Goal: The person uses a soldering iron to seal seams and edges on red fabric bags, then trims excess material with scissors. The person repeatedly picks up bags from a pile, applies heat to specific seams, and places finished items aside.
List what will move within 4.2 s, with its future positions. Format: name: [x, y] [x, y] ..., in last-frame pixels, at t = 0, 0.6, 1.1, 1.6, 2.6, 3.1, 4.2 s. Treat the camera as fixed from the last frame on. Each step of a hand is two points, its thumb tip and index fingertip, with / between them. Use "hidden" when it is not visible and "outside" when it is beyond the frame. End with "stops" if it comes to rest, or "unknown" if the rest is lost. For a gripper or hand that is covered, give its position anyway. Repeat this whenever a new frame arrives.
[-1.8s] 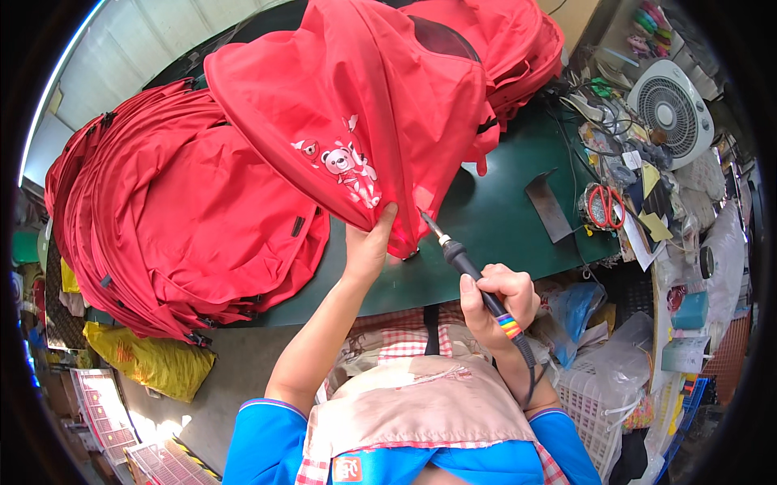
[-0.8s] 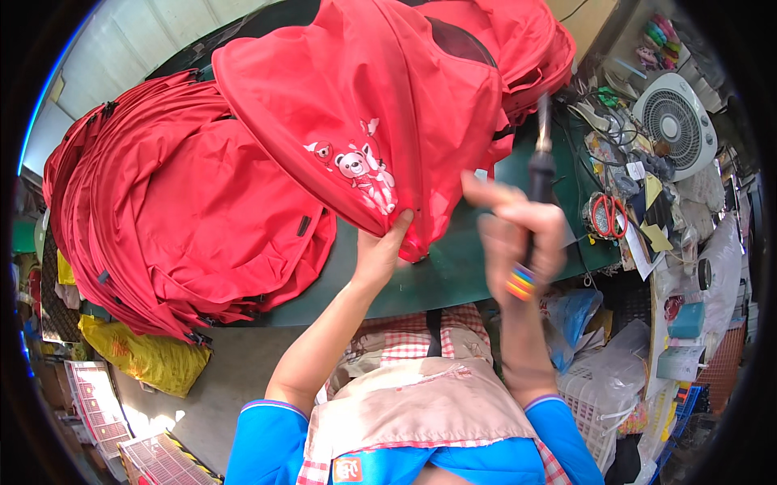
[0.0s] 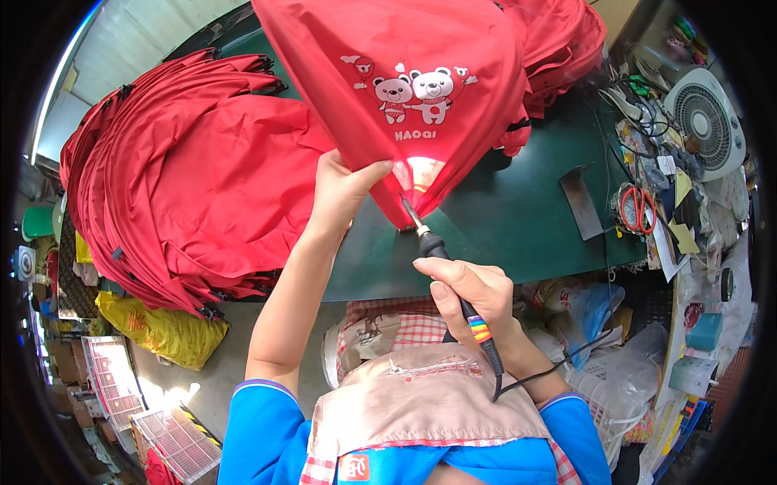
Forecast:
black soldering iron with rainbow band: [443, 264] [438, 242] [600, 217] [642, 250] [376, 145] [545, 213] [471, 253]
red fabric cover with bear print: [407, 79] [420, 85] [457, 58] [554, 1] [549, 25] stops
red fabric cover with bear print: [237, 188] [237, 188] [237, 188] [237, 188] [239, 148] [392, 108] [358, 119]
left hand: [389, 162]/[390, 149] [402, 169]/[400, 162] [460, 168]/[441, 123] [576, 10]/[574, 8] [217, 210]/[173, 209] [323, 206]/[308, 186] [416, 193]/[408, 177]
right hand: [431, 283]/[424, 263] [420, 229]/[411, 229] [630, 231]/[599, 215] [659, 259]/[644, 237] [335, 181]/[355, 158] [515, 116]/[546, 152] [476, 254]/[459, 240]

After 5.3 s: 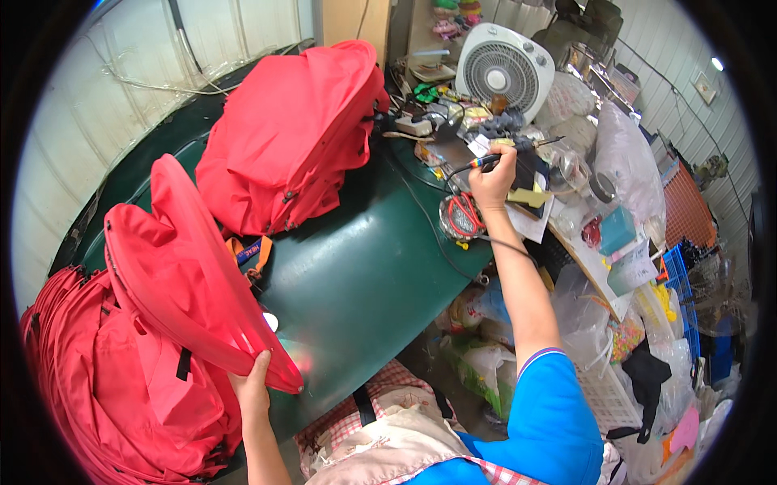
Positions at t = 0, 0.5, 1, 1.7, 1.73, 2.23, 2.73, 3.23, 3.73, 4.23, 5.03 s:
black soldering iron with rainbow band: [510, 149] [461, 183] [292, 287] [296, 373] [300, 364] [308, 330] [290, 378] [148, 183] [128, 100] [190, 230] [290, 382]
red fabric cover with bear print: [188, 285] [182, 301] [185, 304] [199, 299] [199, 300] [194, 300] [195, 302] [214, 330] [126, 330] [164, 313] [176, 308]
left hand: [262, 353]/[239, 336] [276, 349]/[258, 333] [237, 365]/[223, 355] [242, 343]/[221, 325] [244, 346]/[224, 326] [236, 334]/[213, 321] [242, 335]/[229, 326] [286, 423]/[245, 384] [245, 393]/[205, 373] [215, 364]/[214, 339] [247, 346]/[238, 334]
right hand: [477, 162]/[491, 152] [419, 185]/[447, 186] [256, 309]/[274, 294] [303, 398]/[288, 367] [303, 389]/[290, 361] [294, 347]/[288, 339] [271, 369]/[266, 370] [154, 237]/[136, 214] [90, 130]/[94, 72] [182, 266]/[172, 253] [288, 382]/[268, 377]

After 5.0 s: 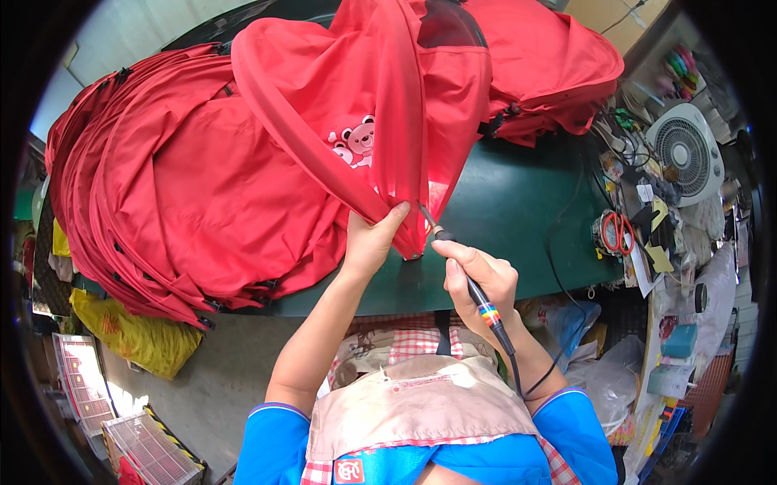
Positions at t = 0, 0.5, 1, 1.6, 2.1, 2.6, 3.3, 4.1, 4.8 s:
black soldering iron with rainbow band: [458, 262] [513, 182] [523, 208] [443, 260] [581, 255] [599, 250] [559, 189] [516, 171] [498, 177]
red fabric cover with bear print: [370, 115] [378, 114] [397, 102] [424, 101] [437, 100] [503, 45] [506, 56] stops
left hand: [406, 202]/[397, 185] [416, 211]/[406, 193] [387, 189]/[385, 179] [410, 184]/[403, 183] [458, 196]/[460, 168] [532, 76]/[532, 69] [557, 183]/[562, 198] [511, 166]/[519, 178] [493, 170]/[502, 184]
right hand: [451, 260]/[440, 242] [468, 193]/[470, 192] [507, 236]/[506, 196] [432, 251]/[421, 241] [598, 255]/[577, 243] [609, 259]/[600, 242] [525, 295]/[534, 258] [644, 227]/[664, 237] [654, 248]/[673, 251]

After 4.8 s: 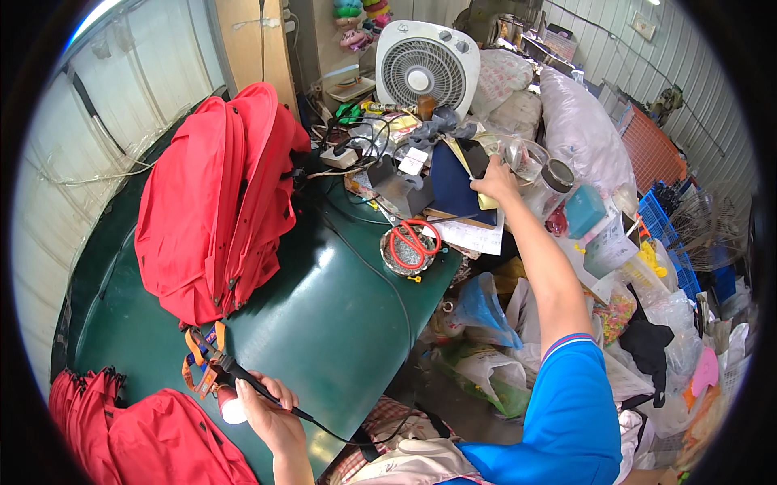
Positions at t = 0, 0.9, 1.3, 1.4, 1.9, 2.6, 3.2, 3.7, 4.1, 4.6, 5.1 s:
black soldering iron with rainbow band: [245, 377] [240, 400] [238, 403] [240, 406] [277, 362] [249, 345] [200, 481] [230, 484] [255, 418] [216, 381] [302, 461]
red fabric cover with bear print: [176, 443] [176, 443] [176, 443] [176, 443] [176, 443] [176, 475] [150, 482] [172, 462] [180, 420] [179, 390] [178, 379]
yellow paper pad: [475, 170] [472, 172] [478, 192] [483, 195] [481, 208] stops
left hand: [235, 381]/[254, 374] [229, 405]/[249, 396] [228, 410]/[247, 401] [233, 408]/[251, 399] [274, 413]/[282, 383] unknown
right hand: [473, 185]/[494, 160] [486, 167]/[477, 175] [479, 174]/[492, 175] [485, 184]/[507, 176] [341, 412]/[343, 361] [271, 334]/[234, 328] outside/[196, 484] outside [223, 427]/[247, 412] [201, 396]/[214, 389] [295, 467]/[281, 452]

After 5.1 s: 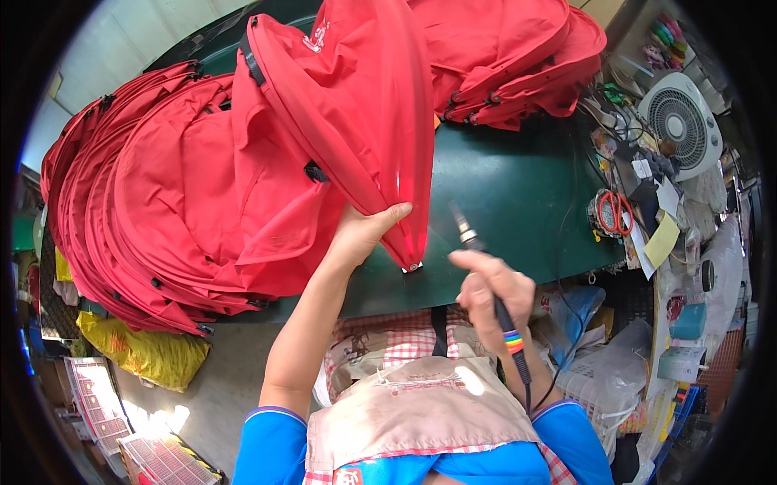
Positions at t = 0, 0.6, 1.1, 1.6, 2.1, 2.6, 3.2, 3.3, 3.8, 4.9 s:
black soldering iron with rainbow band: [486, 273] [514, 223] [456, 218] [532, 247] [451, 278] [393, 2] [480, 21] [486, 51] [538, 193] [483, 149]
red fabric cover with bear print: [346, 121] [346, 127] [358, 118] [380, 132] [380, 134] [334, 180] [313, 81] [330, 115] [353, 117] [358, 113]
left hand: [410, 205]/[399, 184] [410, 207]/[400, 188] [372, 217]/[355, 194] [389, 199]/[367, 170] [404, 201]/[386, 181] [362, 349]/[365, 283] [331, 174]/[352, 150] [292, 177]/[337, 152] [405, 213]/[389, 186] [358, 208]/[354, 195]
right hand: [479, 272]/[462, 248] [506, 207]/[487, 224] [426, 208]/[450, 197] [523, 260]/[517, 229] [434, 251]/[421, 241] [372, 49]/[370, 1] [417, 29]/outside [442, 60]/[456, 39] [507, 212]/[505, 164] [446, 148]/[465, 138]

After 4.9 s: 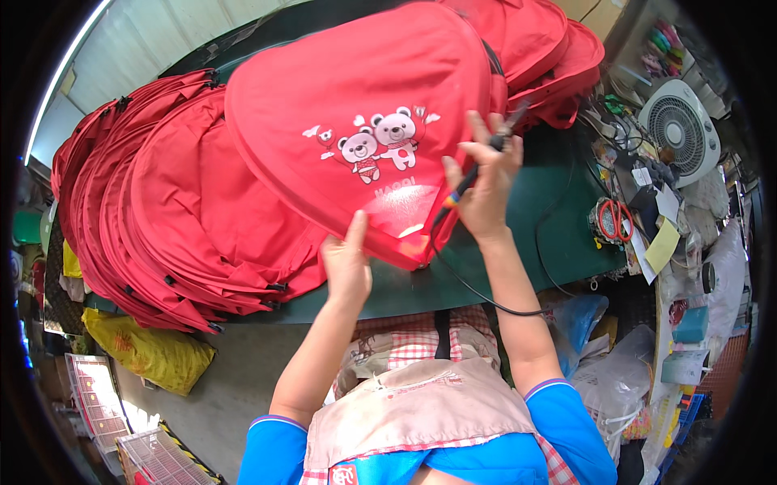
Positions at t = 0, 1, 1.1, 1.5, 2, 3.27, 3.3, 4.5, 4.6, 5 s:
black soldering iron with rainbow band: [483, 160] [504, 226] [568, 213] [601, 259] [589, 246] [367, 162] [378, 156] [495, 120] [472, 115] [504, 247]
red fabric cover with bear print: [370, 127] [394, 117] [396, 110] [455, 78] [462, 47] [418, 46] stops
red fabric cover with bear print: [218, 206] [218, 206] [218, 206] [218, 206] [218, 206] [253, 164] [265, 156] [347, 145] stops
left hand: [368, 216]/[364, 204] [396, 202]/[388, 202] [386, 193]/[375, 184] [479, 151]/[475, 132] [500, 83]/[496, 78] [303, 229]/[266, 209] [303, 238]/[265, 224] [391, 214]/[390, 195] [416, 224]/[411, 203] [421, 219]/[413, 199]
right hand: [449, 160]/[467, 149] [513, 208]/[482, 209] [583, 212]/[551, 198] [618, 257]/[595, 237] [607, 242]/[585, 229] [321, 196]/[347, 168] [326, 182]/[357, 156] [452, 110]/[476, 110] [430, 111]/[454, 109] [508, 258]/[489, 234]

